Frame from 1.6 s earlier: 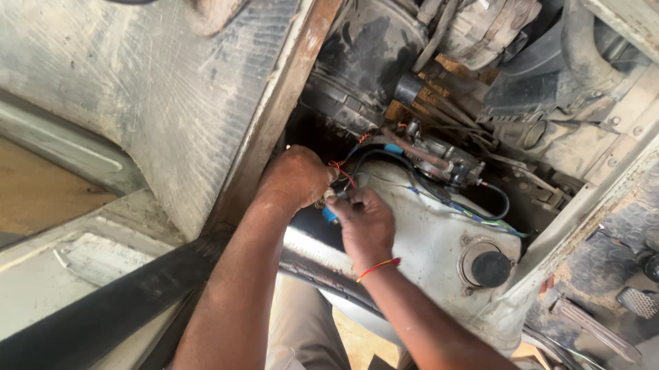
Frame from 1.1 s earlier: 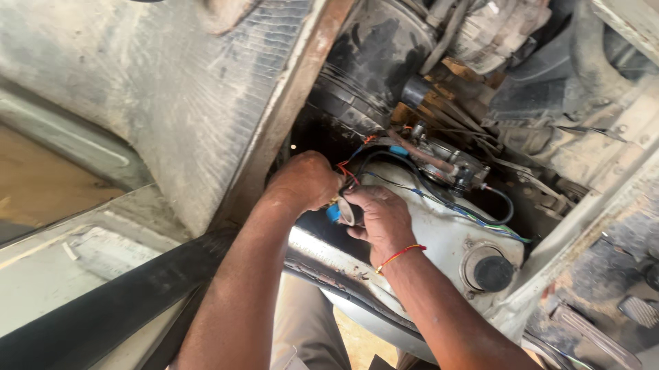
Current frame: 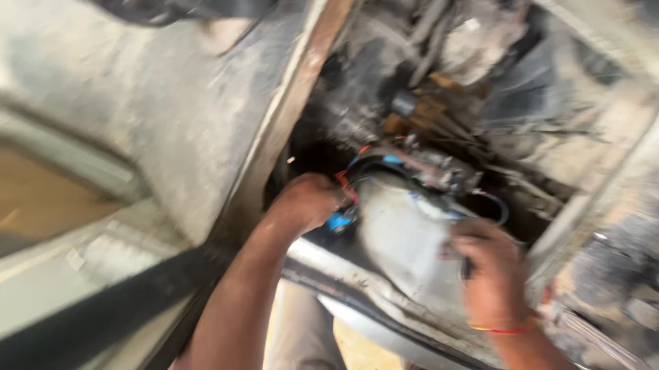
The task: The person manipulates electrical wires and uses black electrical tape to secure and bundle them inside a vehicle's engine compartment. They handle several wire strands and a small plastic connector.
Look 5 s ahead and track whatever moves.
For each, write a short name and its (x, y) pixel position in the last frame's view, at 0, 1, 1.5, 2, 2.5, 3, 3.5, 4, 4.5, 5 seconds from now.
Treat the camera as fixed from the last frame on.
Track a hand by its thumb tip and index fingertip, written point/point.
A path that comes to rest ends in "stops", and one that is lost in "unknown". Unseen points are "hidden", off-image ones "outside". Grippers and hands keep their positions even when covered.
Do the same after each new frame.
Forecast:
bundle of red and black wires: (345, 183) (357, 196) (356, 183) (346, 183) (354, 181) (345, 184) (342, 187) (346, 181) (356, 175) (359, 164)
left hand: (336, 192)/(333, 195) (313, 229)/(309, 213) (321, 182)/(296, 165) (317, 187)/(307, 177) (340, 163)/(330, 163) (325, 181)/(324, 178) (347, 178)/(337, 181) (335, 179)/(337, 162) (357, 176)/(345, 198) (361, 176)/(361, 182)
right hand: (464, 236)/(453, 229) (516, 248)/(522, 250) (517, 251)/(524, 253) (515, 248)/(523, 251) (512, 246)/(521, 247) (513, 245)/(521, 245) (515, 250)/(523, 251) (523, 249)/(531, 251) (513, 246)/(519, 248) (512, 238)/(521, 239)

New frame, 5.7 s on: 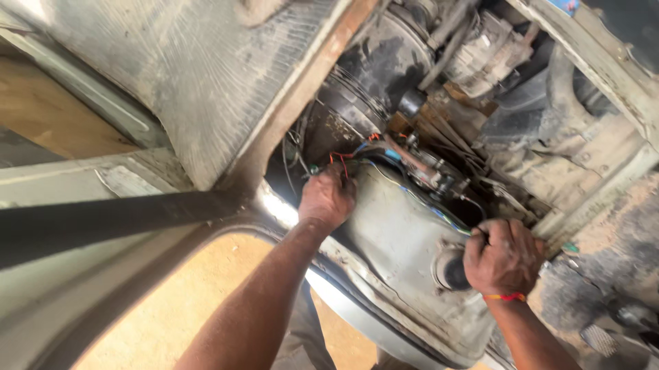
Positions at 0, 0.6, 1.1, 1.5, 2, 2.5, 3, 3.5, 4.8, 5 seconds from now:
roll of black electrical tape: hidden hidden hidden hidden (391, 197) (378, 189) (385, 193) (382, 189) (377, 191) (374, 181)
bundle of red and black wires: (339, 162) (349, 155) (349, 152) (351, 150) (363, 154) (365, 165) stops
left hand: (353, 181)/(344, 173) (356, 162)/(353, 163) (361, 164)/(355, 168) (362, 167)/(359, 158) (365, 179)/(368, 175) (358, 175)/(358, 175) (369, 175)/(364, 176) (363, 179)/(361, 178) (360, 187)/(364, 180) (363, 178)/(363, 177)
right hand: (478, 229)/(483, 229) (488, 224)/(494, 222) (491, 218)/(497, 217) unknown

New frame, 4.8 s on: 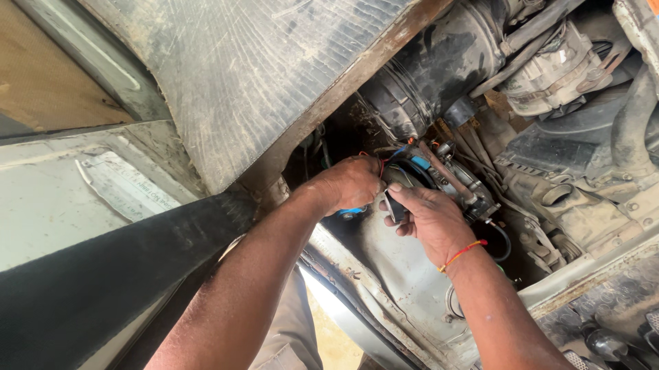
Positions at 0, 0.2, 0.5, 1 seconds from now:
roll of black electrical tape: (395, 206) (394, 194) (400, 188) (391, 200)
right hand: (396, 188)/(391, 201) (399, 198)/(395, 204) (394, 198)/(395, 204) (381, 202)/(384, 193)

